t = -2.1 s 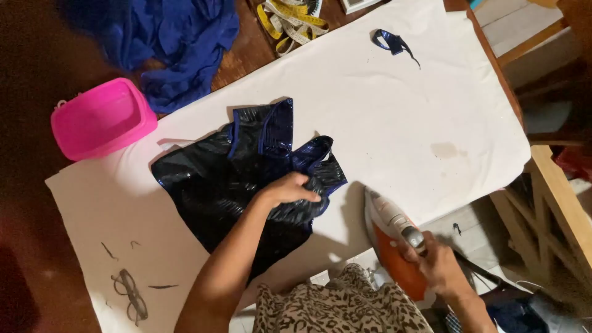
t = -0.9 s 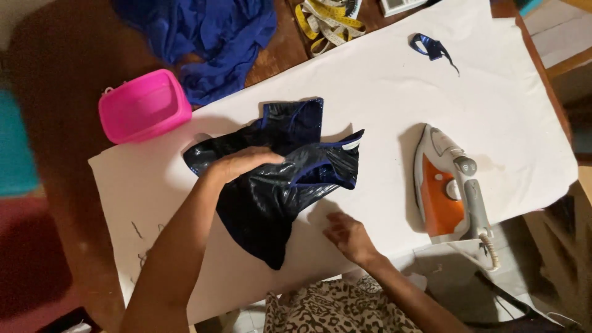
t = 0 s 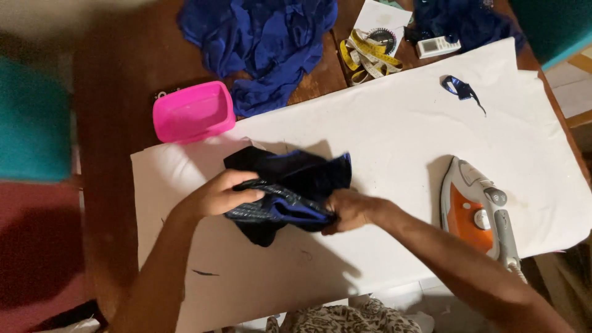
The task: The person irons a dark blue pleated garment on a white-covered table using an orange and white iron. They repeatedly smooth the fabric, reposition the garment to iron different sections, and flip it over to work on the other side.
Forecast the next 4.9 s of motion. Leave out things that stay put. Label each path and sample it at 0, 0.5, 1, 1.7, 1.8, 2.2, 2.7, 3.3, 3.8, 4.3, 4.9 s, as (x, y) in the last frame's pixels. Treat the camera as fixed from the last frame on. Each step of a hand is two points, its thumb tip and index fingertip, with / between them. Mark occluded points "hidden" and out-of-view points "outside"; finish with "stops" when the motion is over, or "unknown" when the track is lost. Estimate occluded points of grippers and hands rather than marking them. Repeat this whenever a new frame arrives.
dark blue pleated garment: (282, 192) (308, 212) (344, 203) (333, 198) (331, 198) (331, 197) (336, 197) stops
orange and white iron: (475, 213) (475, 213) (475, 213) (475, 213) (475, 213) (475, 213) (475, 213) (475, 216) (384, 229) (382, 213) (384, 211)
left hand: (251, 193)/(256, 190) (365, 161)/(360, 158) (395, 159)/(412, 158) (382, 202)/(389, 176) (383, 202)/(390, 174) (383, 203)/(391, 173) (383, 201)/(384, 170) (378, 241)/(379, 211) (349, 264)/(341, 237) (337, 266)/(328, 246) (314, 261)/(308, 256)
right hand: (323, 237)/(332, 226) (367, 243)/(381, 235) (370, 230)/(383, 204) (385, 193)/(383, 190) (385, 199)/(383, 192) (382, 196)/(382, 187) (435, 216)/(428, 207) (492, 205)/(496, 221) (397, 218)/(396, 229) (385, 195)/(384, 210) (388, 196)/(387, 203)

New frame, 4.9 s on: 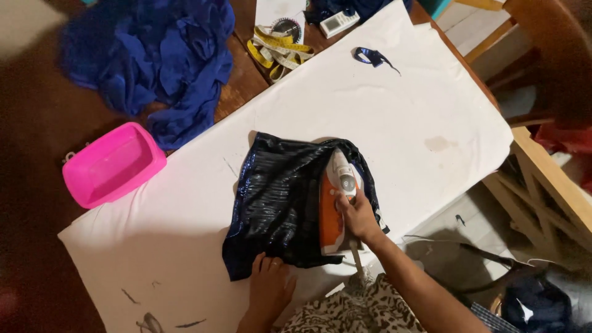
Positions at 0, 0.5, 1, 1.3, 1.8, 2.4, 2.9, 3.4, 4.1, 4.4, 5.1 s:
dark blue pleated garment: (294, 203) (294, 203) (294, 203) (294, 203) (294, 203) (294, 203) (294, 203) (302, 206) (317, 208) (340, 204) (298, 227)
orange and white iron: (341, 202) (338, 208) (337, 214) (340, 212) (342, 213) (413, 180) (456, 108) (462, 147) (464, 158) stops
left hand: (293, 275)/(286, 271) (297, 272)/(290, 276) (300, 280)/(290, 283) (296, 289)/(284, 292) (292, 293)/(280, 298) (304, 284)/(290, 278) (314, 220)/(299, 227) (304, 189)/(307, 180) (274, 196)/(273, 188) (222, 228)/(225, 217) (228, 226)/(224, 221)
right hand: (337, 191)/(339, 197) (331, 197)/(338, 208) (333, 202)/(338, 211) (337, 197)/(340, 217) (336, 199)/(338, 214) (430, 193)/(419, 171) (443, 144)/(449, 131) (429, 178)/(455, 162) (414, 170)/(420, 171) (495, 114)/(518, 111) (308, 92)/(300, 62)

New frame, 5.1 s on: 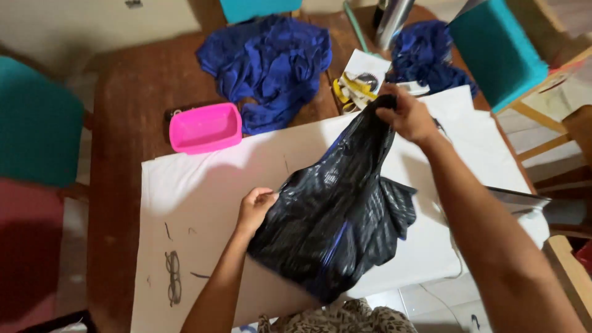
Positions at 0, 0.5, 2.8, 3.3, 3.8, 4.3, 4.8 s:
dark blue pleated garment: (333, 213) (340, 209) (320, 193) (338, 217) (344, 212) (339, 211) (339, 205)
left hand: (276, 196)/(273, 192) (286, 250)/(294, 242) (263, 10)/(269, 17) (405, 150)/(405, 133) (255, 175)/(250, 179) (258, 184)/(251, 180) (268, 224)/(268, 220)
right hand: (380, 112)/(382, 91) (362, 283)/(357, 279) (421, 269)/(408, 257) unknown

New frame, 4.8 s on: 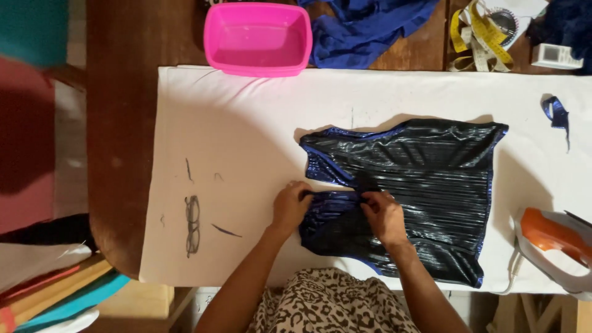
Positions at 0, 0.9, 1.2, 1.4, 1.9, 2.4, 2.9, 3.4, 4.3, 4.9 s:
dark blue pleated garment: (402, 196) (412, 195) (414, 197) (416, 198) (415, 199) (414, 200) (413, 200) (411, 200) (405, 199) (428, 201)
left hand: (311, 195)/(312, 189) (358, 199)/(350, 196) (352, 192)/(351, 193) (358, 196)/(356, 194) (358, 198)/(359, 198) (366, 195)/(361, 195) (360, 192)/(355, 192) (300, 186)/(299, 187) (313, 238)/(309, 236) (351, 183)/(349, 181)
right hand: (362, 206)/(363, 197) (364, 195)/(371, 193) (364, 198)/(371, 193) (367, 198)/(371, 193) (366, 196)/(371, 192) (365, 196)/(371, 193) (365, 196)/(371, 193) (366, 195)/(371, 193) (373, 201)/(367, 202) (465, 199)/(474, 192)

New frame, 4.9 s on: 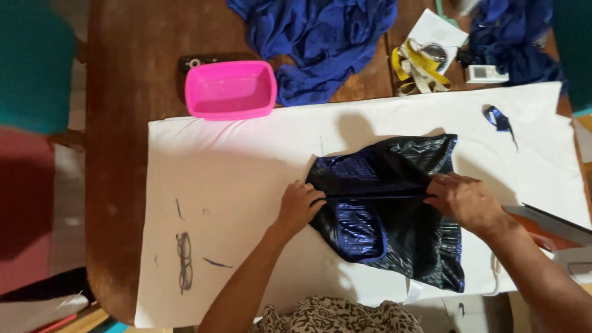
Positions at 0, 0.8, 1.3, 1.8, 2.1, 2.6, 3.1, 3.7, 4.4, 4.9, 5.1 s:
dark blue pleated garment: (393, 205) (405, 206) (420, 208) (378, 222) (371, 195) (373, 137) (347, 163) stops
orange and white iron: (550, 231) (550, 231) (550, 231) (550, 231) (550, 231) (550, 231) (550, 231) (543, 249) (401, 278) (394, 275) (394, 280)
left hand: (325, 200)/(324, 198) (348, 199)/(346, 199) (345, 192)/(339, 188) (326, 211)/(333, 199) (311, 163)/(314, 156) (317, 229)/(337, 215) (328, 265)/(333, 263) (347, 255)/(345, 269) (349, 268)/(352, 261) (329, 277)/(342, 258) (332, 272)/(343, 257)
right hand: (425, 199)/(432, 192) (457, 197)/(458, 183) (481, 206)/(478, 185) (514, 242)/(501, 228) (481, 168)/(479, 160) (470, 164)/(459, 159) (423, 209)/(420, 203) (520, 256)/(533, 257) (400, 287)/(415, 293) (389, 287)/(406, 286) (388, 296)/(405, 296)

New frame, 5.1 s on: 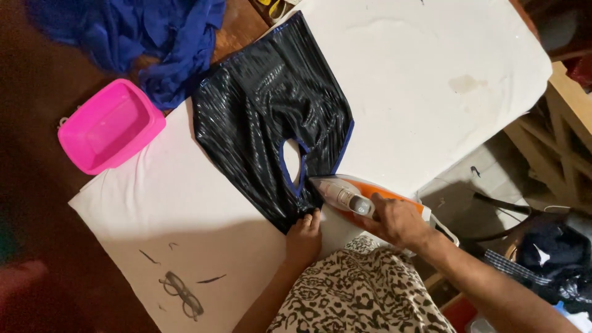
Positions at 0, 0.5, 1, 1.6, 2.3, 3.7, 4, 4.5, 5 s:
dark blue pleated garment: (273, 120) (273, 120) (273, 120) (273, 122) (268, 119) (270, 110) (272, 109) (271, 108) (276, 119)
orange and white iron: (368, 203) (351, 228) (348, 230) (369, 230) (365, 202) (373, 160) (369, 162) (373, 146) (364, 154)
left hand: (314, 227)/(316, 210) (313, 224)/(315, 210) (314, 242)/(310, 226) (300, 249)/(301, 240) (354, 121)/(352, 117) (351, 108)/(350, 115) (347, 99)/(347, 109) (343, 99)/(346, 101) (304, 167)/(308, 165)
right hand: (358, 225)/(376, 215) (357, 237)/(366, 233) (343, 235)/(363, 237) (346, 235)/(364, 233) (345, 226)/(344, 214) (343, 181)/(347, 186) (342, 184)/(346, 189) (348, 160)/(347, 162) (349, 155)/(350, 166)

